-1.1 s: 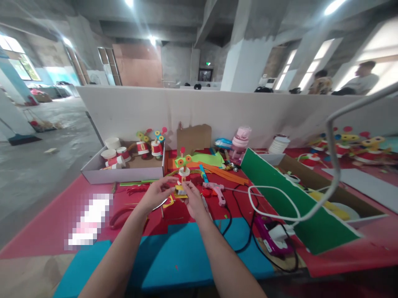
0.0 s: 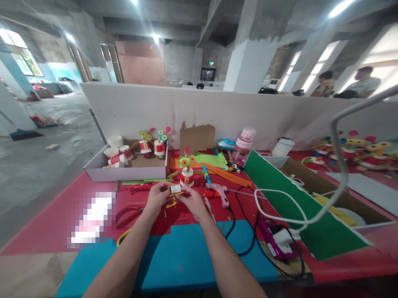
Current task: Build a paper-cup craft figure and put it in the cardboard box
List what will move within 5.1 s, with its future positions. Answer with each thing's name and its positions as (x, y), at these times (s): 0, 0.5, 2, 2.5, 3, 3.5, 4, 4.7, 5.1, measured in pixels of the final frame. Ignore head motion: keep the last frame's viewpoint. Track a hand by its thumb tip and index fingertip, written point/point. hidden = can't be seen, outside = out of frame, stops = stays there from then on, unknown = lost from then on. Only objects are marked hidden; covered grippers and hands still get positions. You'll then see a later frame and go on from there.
yellow craft piece with white roll: (175, 190) (181, 183) (183, 185) (182, 181) (178, 179) stops
pink hot glue gun: (220, 190) (220, 190) (222, 181) (208, 182) (203, 187) (201, 190) (200, 194) (202, 195) (203, 195)
left hand: (175, 189)/(173, 185) (180, 192)/(178, 186) (182, 196)/(181, 192) (178, 191)/(180, 187) stops
right hand: (176, 195)/(176, 189) (182, 188)/(182, 185) (222, 191)/(223, 190) (209, 189)/(206, 187) (205, 196)/(205, 187) (202, 200)/(201, 190) (201, 204)/(200, 194) (202, 204)/(201, 197) (204, 204)/(202, 198)

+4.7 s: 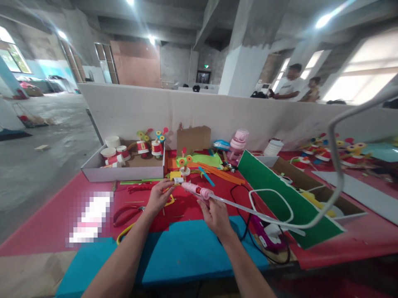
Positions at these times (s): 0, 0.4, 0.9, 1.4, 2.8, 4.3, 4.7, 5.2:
yellow craft piece with white roll: (177, 178) (177, 178) (177, 178) (177, 179) (176, 177) (158, 168) (161, 170) (178, 179)
pink hot glue gun: (199, 192) (200, 192) (201, 191) (202, 191) (219, 182) (215, 188) stops
left hand: (175, 186)/(177, 184) (175, 187)/(177, 184) (175, 187)/(177, 184) (174, 187)/(176, 184) (174, 184)/(175, 182) (157, 175)/(158, 173) (160, 177)/(162, 174) (176, 187)/(177, 185)
right hand: (199, 201)/(198, 194) (201, 200)/(200, 195) (203, 200)/(201, 194) (203, 200)/(202, 194) (218, 185)/(218, 185) (184, 196)/(185, 190) (169, 179)/(169, 178) (190, 182)/(183, 182)

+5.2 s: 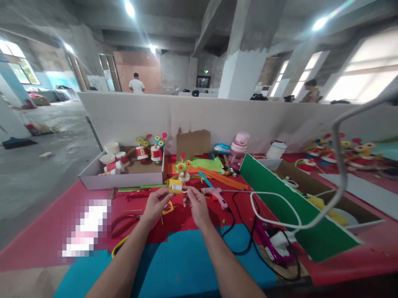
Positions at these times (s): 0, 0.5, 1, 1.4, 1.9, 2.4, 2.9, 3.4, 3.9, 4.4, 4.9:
right hand: (188, 189)/(182, 189) (180, 194)/(180, 189) stops

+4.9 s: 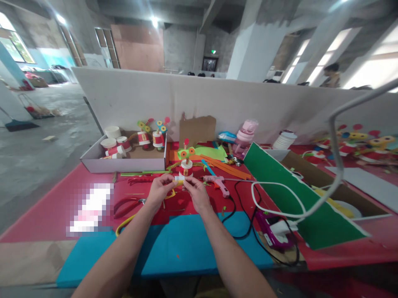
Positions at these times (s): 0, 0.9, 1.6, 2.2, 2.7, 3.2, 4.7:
yellow craft piece with white roll: (180, 180) (185, 180) (172, 184) (177, 185) (180, 187) (181, 187) (187, 186)
left hand: (179, 182)/(175, 183) (177, 178)/(175, 184) (175, 180)/(172, 181) (176, 181)/(177, 181) (174, 189)/(183, 184) (174, 187)/(183, 183) (184, 189)/(184, 189)
right hand: (183, 182)/(183, 178) (190, 177)/(188, 176) (176, 189)/(175, 189) (179, 187)/(178, 187) (182, 186)/(181, 185) (184, 185)/(183, 185) (189, 183)/(188, 180)

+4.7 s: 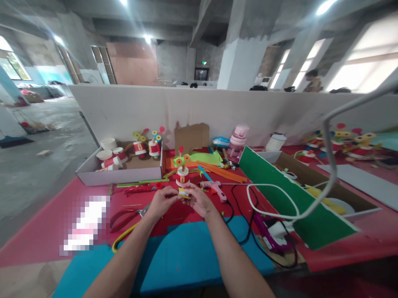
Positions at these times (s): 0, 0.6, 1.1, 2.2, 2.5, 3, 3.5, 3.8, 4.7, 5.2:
yellow craft piece with white roll: (183, 194) (181, 187) (181, 189) (172, 184) stops
pink hot glue gun: (215, 188) (215, 188) (215, 187) (192, 182) (190, 183) (190, 188) (192, 187) (192, 187) (190, 186) (187, 186)
left hand: (181, 196)/(180, 197) (179, 191)/(178, 191) (179, 193)/(178, 193) (170, 187)/(171, 186) (168, 187)/(170, 186) (169, 187)/(170, 187) (168, 186)/(166, 188) (168, 185)/(167, 184) stops
right hand: (185, 190)/(184, 187) (199, 186)/(196, 186) (217, 189)/(220, 192) (190, 189)/(188, 186) (190, 193)/(191, 187) (190, 198)/(191, 189) (192, 198)/(192, 192) (192, 197)/(192, 194) (190, 196)/(190, 190) (188, 197)/(189, 188)

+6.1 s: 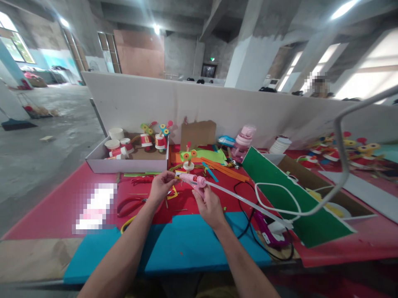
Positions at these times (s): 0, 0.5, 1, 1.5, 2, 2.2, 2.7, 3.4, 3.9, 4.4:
pink hot glue gun: (195, 180) (196, 181) (199, 181) (200, 182) (203, 182) (203, 182) (223, 182) stops
right hand: (195, 191)/(196, 182) (196, 191)/(197, 182) (198, 191)/(199, 183) (200, 191)/(201, 184) (202, 191)/(203, 185) (203, 191)/(204, 185) (219, 184)/(220, 187) (217, 177)/(220, 182) (184, 181)/(183, 176) (188, 179)/(188, 178)

